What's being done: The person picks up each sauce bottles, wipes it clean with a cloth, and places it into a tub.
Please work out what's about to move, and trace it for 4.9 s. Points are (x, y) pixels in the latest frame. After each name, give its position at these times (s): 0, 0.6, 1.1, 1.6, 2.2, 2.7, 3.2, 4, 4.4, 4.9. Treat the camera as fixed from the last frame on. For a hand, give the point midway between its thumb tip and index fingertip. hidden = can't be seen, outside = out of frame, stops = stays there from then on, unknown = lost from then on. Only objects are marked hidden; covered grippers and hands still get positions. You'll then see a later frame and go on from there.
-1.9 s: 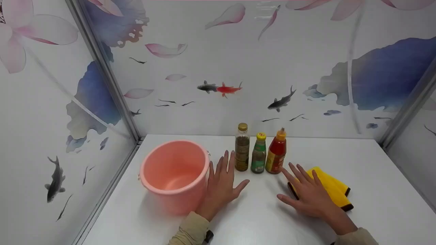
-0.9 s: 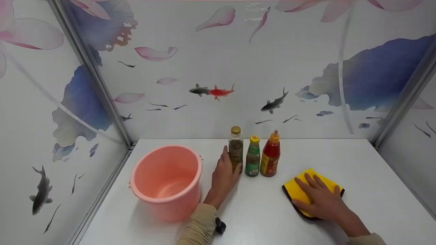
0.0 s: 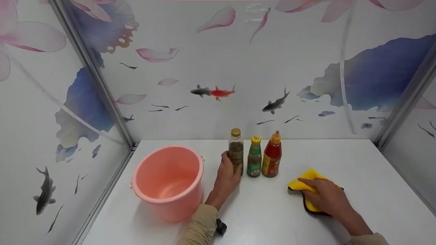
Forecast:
clear oil bottle with gold cap: (236, 153) (234, 158) (240, 158) (256, 166) (258, 168) (251, 162) (261, 173) (253, 165) (253, 166) (258, 171)
yellow cloth with black trim: (311, 190) (291, 182) (272, 169) (273, 170) (272, 175) (264, 179) (275, 173) (268, 176) (266, 178) (272, 174)
left hand: (238, 157) (237, 162) (244, 161) (260, 171) (262, 171) (256, 165) (264, 174) (256, 164) (255, 165) (261, 170)
right hand: (302, 187) (290, 173) (280, 162) (279, 160) (275, 164) (266, 167) (276, 160) (268, 164) (266, 165) (272, 161)

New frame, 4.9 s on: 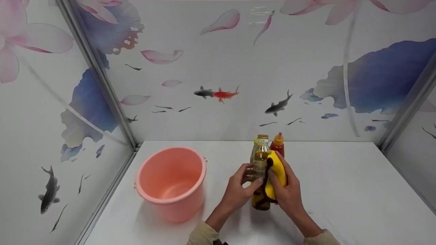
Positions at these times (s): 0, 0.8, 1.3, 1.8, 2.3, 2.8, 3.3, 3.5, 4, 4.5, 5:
clear oil bottle with gold cap: (261, 173) (259, 173) (254, 168) (260, 174) (261, 178) (259, 174) (254, 168) (255, 170) (262, 179) (260, 176) (253, 169)
left hand: (264, 172) (263, 171) (256, 165) (263, 172) (265, 176) (261, 172) (257, 165) (259, 167) (264, 174) (263, 171) (255, 164)
right hand: (275, 163) (274, 164) (268, 167) (273, 164) (275, 162) (273, 164) (268, 167) (270, 166) (276, 163) (273, 164) (268, 168)

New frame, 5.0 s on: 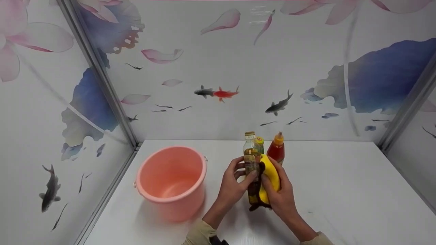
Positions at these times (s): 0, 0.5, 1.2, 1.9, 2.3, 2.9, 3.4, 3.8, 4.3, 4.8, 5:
clear oil bottle with gold cap: (253, 169) (257, 172) (260, 176) (257, 172) (255, 169) (257, 174) (259, 176) (258, 175) (253, 169) (254, 171) (256, 174)
left hand: (255, 164) (258, 167) (263, 173) (260, 168) (256, 165) (260, 171) (262, 172) (261, 170) (257, 165) stops

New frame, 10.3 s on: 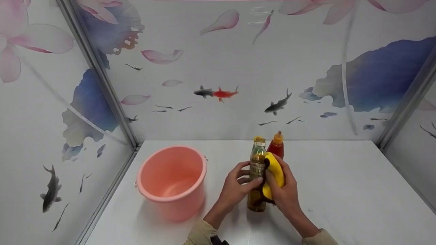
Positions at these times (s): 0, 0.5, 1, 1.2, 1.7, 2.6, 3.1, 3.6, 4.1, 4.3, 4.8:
clear oil bottle with gold cap: (258, 175) (256, 172) (250, 167) (252, 169) (258, 177) (255, 173) (251, 168) (253, 172) (256, 178) stops
left hand: (260, 169) (257, 167) (252, 162) (255, 164) (260, 170) (257, 167) (253, 163) (258, 169) (262, 173) (263, 173) (259, 171)

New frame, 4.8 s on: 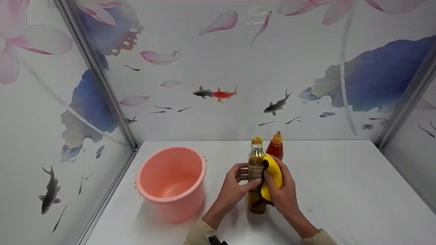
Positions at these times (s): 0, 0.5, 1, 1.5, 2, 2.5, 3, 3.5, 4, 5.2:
clear oil bottle with gold cap: (256, 177) (252, 171) (254, 172) (255, 174) (258, 177) (258, 178) (253, 171) (246, 163) (232, 153) (189, 145)
left hand: (258, 171) (253, 166) (255, 167) (258, 170) (261, 171) (261, 172) (255, 166) (247, 158) (233, 150) (192, 144)
right hand: (270, 165) (267, 167) (268, 167) (269, 166) (271, 164) (271, 164) (267, 167) (265, 168) (276, 169) (279, 171)

